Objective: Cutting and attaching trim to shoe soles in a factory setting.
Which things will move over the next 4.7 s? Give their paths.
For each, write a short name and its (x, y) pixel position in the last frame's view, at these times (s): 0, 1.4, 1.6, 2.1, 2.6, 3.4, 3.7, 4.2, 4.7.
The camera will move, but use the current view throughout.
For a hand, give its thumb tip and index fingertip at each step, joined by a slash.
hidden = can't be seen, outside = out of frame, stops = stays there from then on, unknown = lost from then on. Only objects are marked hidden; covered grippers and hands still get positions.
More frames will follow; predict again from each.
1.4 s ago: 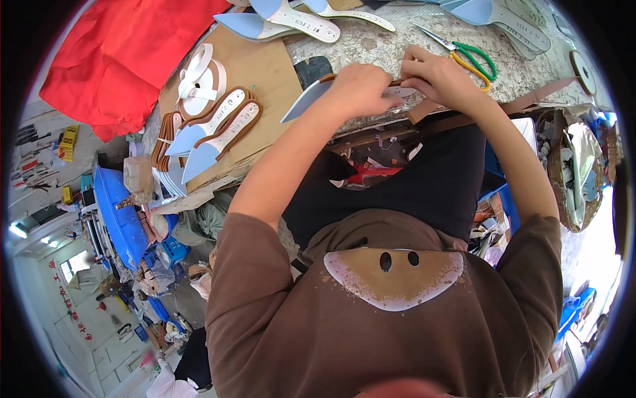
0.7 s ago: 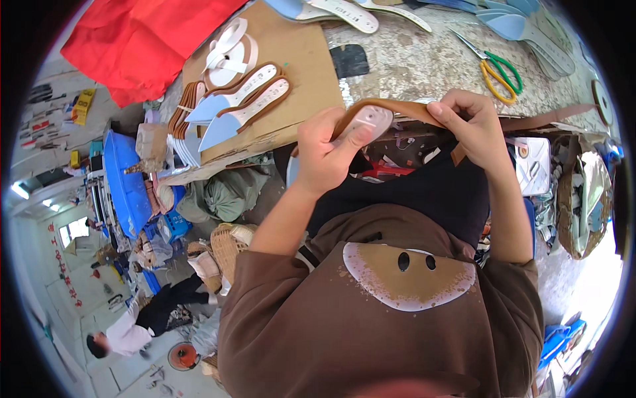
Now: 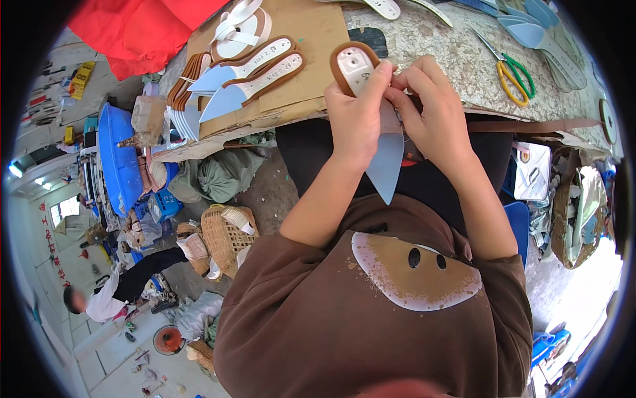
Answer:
blue-tipped white shoe sole: (376, 117) (352, 145) (355, 144) (364, 113) (357, 102) (394, 169) (374, 172) (343, 150) (342, 121)
short brown trim strip: (366, 48) (320, 119) (327, 113) (334, 72) (348, 40) (407, 187) (386, 185) (322, 155) (306, 103)
green and yellow scissors: (507, 70) (507, 70) (507, 70) (507, 70) (505, 65) (425, 161) (426, 167) (440, 152) (468, 79)
left hand: (383, 64)/(387, 65) (385, 124)/(378, 105) (394, 127)/(389, 112) (395, 98)/(409, 109) (365, 80)/(382, 97) (410, 152)/(407, 129) (400, 150)/(397, 127) (378, 140)/(364, 105) (347, 108)/(358, 97)
right hand: (391, 92)/(401, 85) (417, 125)/(419, 130) (407, 134)/(413, 131) (416, 141)/(421, 128) (509, 85)/(509, 67) (411, 182)/(417, 140) (413, 183)/(418, 153) (436, 177)/(422, 146) (459, 88)/(461, 69)

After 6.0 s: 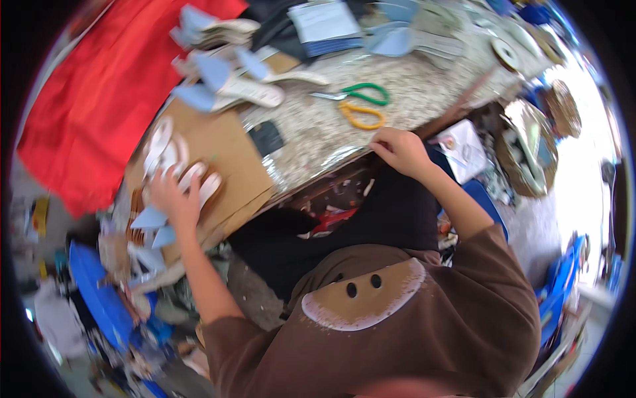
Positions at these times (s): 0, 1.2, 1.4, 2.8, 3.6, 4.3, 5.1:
green and yellow scissors: (356, 102) (356, 102) (356, 102) (375, 100) (369, 207) (396, 89) (396, 89)
long brown trim strip: (442, 117) (402, 248) (396, 226) (333, 257) (346, 229) (367, 213) (391, 204)
blue-tipped white shoe sole: (280, 75) (280, 75) (280, 75) (280, 75) (280, 75) (280, 75) (285, 97)
left hand: (197, 175)/(181, 171) (302, 199)/(319, 206) (249, 218)/(263, 225) (288, 194)/(295, 194) (319, 201)/(322, 207) (333, 167)/(324, 156) (260, 109)/(247, 106)
right hand: (374, 147)/(380, 146) (407, 243)/(414, 237) (441, 221)/(445, 214) (389, 106)/(382, 92) (366, 227)/(360, 204) (332, 156)/(328, 153) (344, 128)/(343, 131)

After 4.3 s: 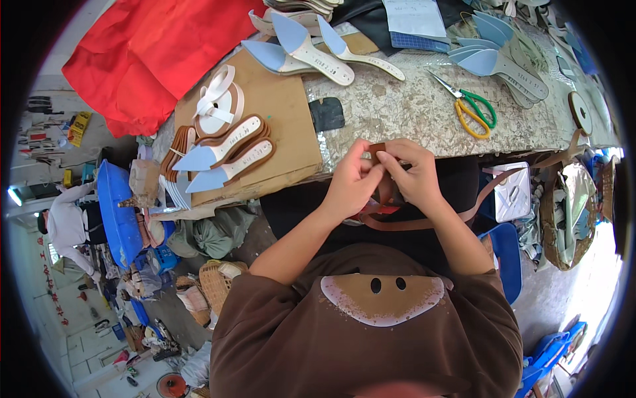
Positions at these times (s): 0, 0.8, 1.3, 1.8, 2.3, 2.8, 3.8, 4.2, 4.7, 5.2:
long brown trim strip: (402, 225) (426, 222) (406, 229) (411, 226) (405, 223) (413, 218) (417, 223) (420, 223) (429, 224) (430, 221)
blue-tipped white shoe sole: (356, 56) (350, 89) (351, 100) (363, 129) (359, 129) (365, 132) (352, 126) (355, 126) (371, 129) (365, 131)
left hand: (384, 166)/(379, 152) (327, 85)/(314, 79) (324, 104)/(318, 99) (329, 127)/(326, 108) (332, 126)/(329, 110) (336, 130)/(334, 126) (354, 116)/(360, 108) (352, 115)/(359, 110) (360, 128)/(365, 124) (400, 141)/(389, 133)
right hand: (386, 155)/(384, 150) (406, 129)/(405, 132) (384, 132)/(383, 132) (357, 114)/(351, 107) (344, 119)/(339, 114) (355, 120)/(356, 116) (370, 117)/(368, 112) (375, 121)/(371, 118) (400, 128)/(396, 124) (409, 135)/(418, 127)

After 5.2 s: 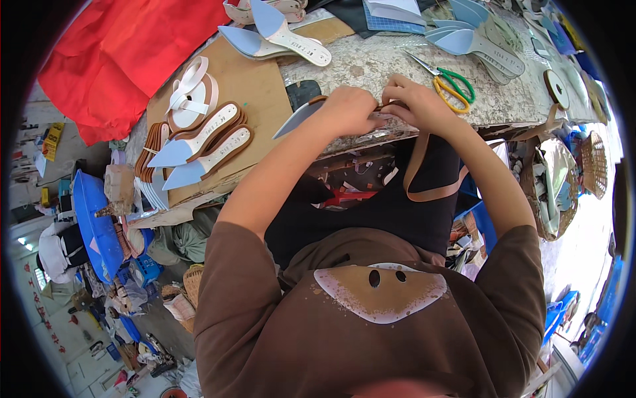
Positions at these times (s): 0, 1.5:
blue-tipped white shoe sole: (343, 111) (325, 192)
left hand: (380, 119)/(367, 111) (338, 144)/(338, 146)
right hand: (389, 111)/(398, 104) (580, 243)/(570, 211)

